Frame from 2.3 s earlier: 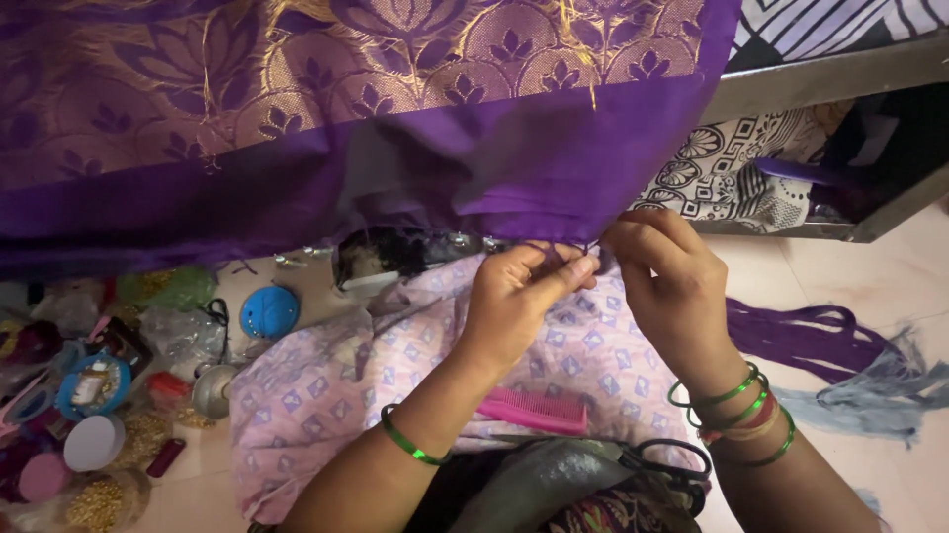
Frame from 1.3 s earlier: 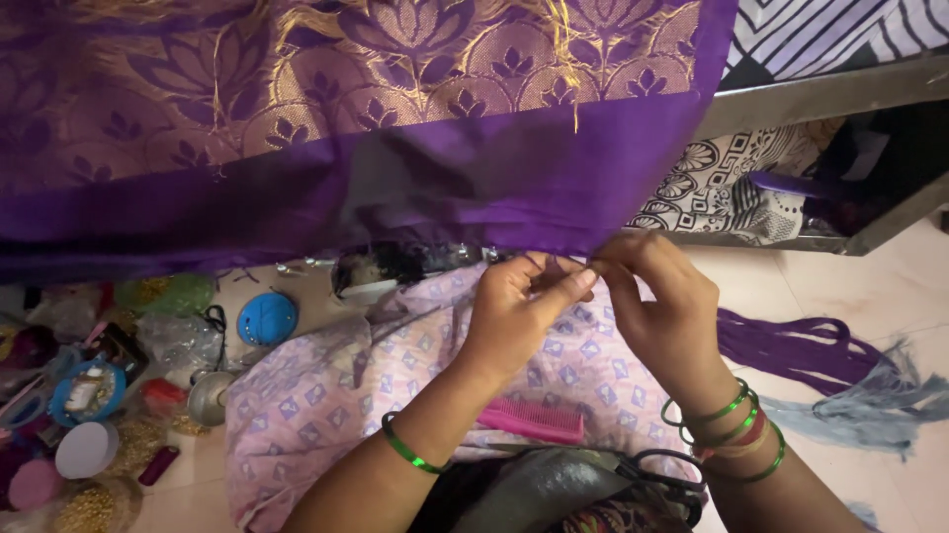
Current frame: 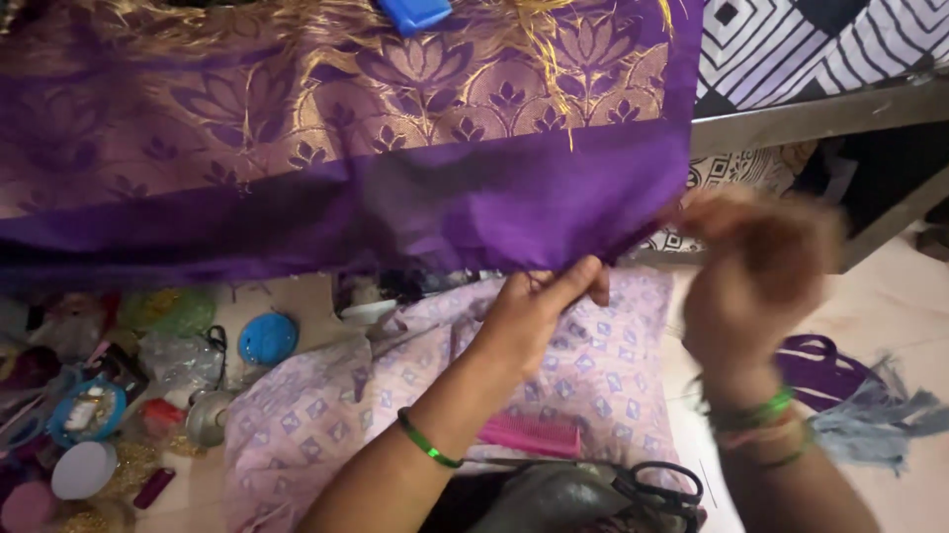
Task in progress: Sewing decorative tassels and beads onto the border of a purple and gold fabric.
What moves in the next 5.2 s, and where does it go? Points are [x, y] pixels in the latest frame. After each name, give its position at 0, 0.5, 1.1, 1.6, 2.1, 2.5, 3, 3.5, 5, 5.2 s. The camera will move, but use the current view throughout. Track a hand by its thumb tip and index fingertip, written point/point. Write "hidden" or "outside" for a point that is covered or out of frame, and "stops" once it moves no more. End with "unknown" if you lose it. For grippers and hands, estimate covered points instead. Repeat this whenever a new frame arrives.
purple thread tassel bundle: [638, 237] [693, 216] [629, 322] [565, 277] [551, 275] [557, 275] [553, 298] [589, 300] [557, 307] [547, 307]
pink comb: [531, 435] [531, 435] [531, 435] [531, 435] [531, 435] [531, 435] [531, 435] [531, 435] [531, 435] [480, 421]
purple and gold fabric: [363, 145] [356, 142] [356, 140] [344, 129] [327, 145] [343, 141] [347, 145] [360, 145] [363, 193] [357, 197]
left hand: [583, 257]/[595, 273] [568, 267]/[580, 273] [560, 284]/[569, 285] [560, 269]/[567, 278] [547, 272]/[558, 275] [553, 272]/[566, 276] [558, 305]/[560, 303] [580, 257]/[592, 266] [585, 253]/[600, 257] [577, 257]/[590, 268]

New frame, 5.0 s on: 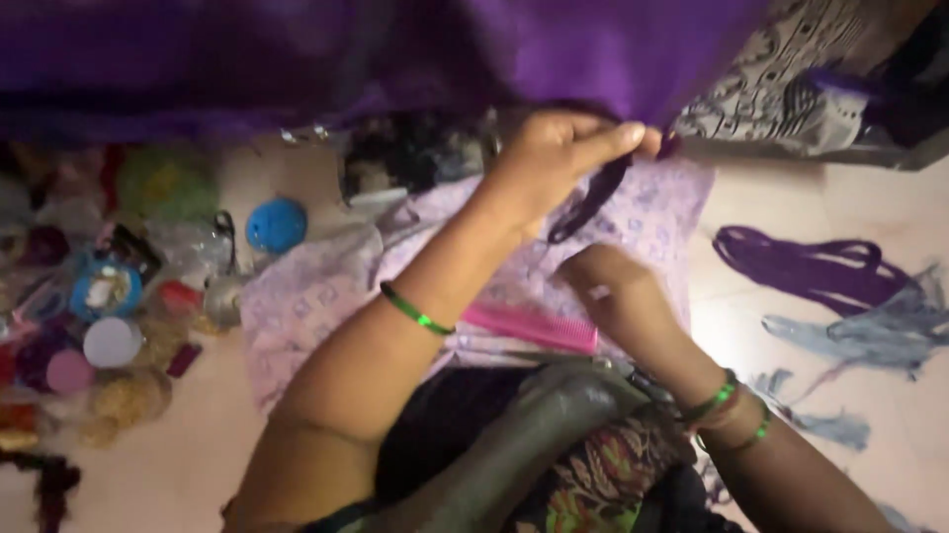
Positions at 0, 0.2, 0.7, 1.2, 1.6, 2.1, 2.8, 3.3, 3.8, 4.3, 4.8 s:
purple thread tassel bundle: [590, 200] [579, 200] [567, 216] [585, 181] [580, 190] [575, 190] [598, 199] [595, 227] [599, 209] [609, 211] [605, 214]
pink comb: [531, 327] [495, 320] [626, 190] [659, 198] [656, 237] [630, 255] [558, 347] stops
purple and gold fabric: [363, 44] [357, 49] outside outside outside outside outside outside outside outside outside
left hand: [634, 134]/[650, 141] [623, 139]/[637, 154] [613, 135]/[629, 152] [612, 127]/[619, 150] [606, 125]/[610, 148] [601, 129]/[608, 150] [608, 214]/[592, 211] [621, 168]/[632, 174] [621, 159]/[627, 158] [636, 159]/[642, 162] [636, 153]/[644, 152]
right hand: [575, 284]/[566, 276] [514, 350]/[516, 325] [719, 194]/[685, 171] [736, 193]/[689, 180] [718, 215]/[699, 191] [689, 264]/[659, 240] [617, 148]/[606, 171] [626, 180]/[602, 200] outside outside outside

